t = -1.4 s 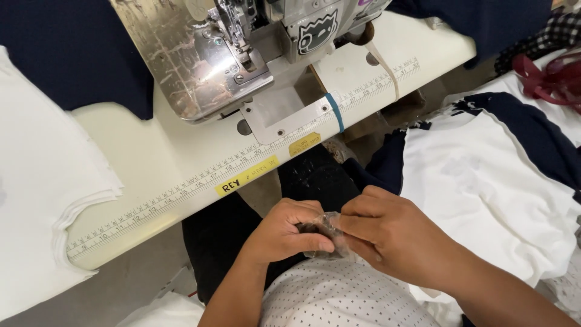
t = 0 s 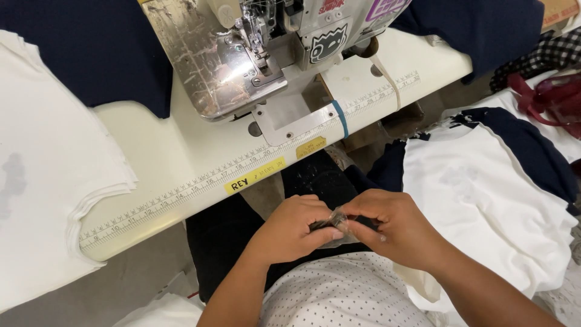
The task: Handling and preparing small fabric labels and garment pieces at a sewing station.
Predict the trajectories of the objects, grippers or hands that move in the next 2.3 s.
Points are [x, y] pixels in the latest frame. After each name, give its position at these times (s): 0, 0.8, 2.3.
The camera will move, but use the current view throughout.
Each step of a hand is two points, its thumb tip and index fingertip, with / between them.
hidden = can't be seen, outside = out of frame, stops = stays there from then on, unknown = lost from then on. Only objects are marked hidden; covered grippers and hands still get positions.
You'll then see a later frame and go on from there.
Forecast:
small clear plastic bag of labels: [337, 229] [329, 237] [331, 244]
left hand: [341, 231]/[331, 238] [338, 237]/[315, 245] [336, 238]/[334, 242]

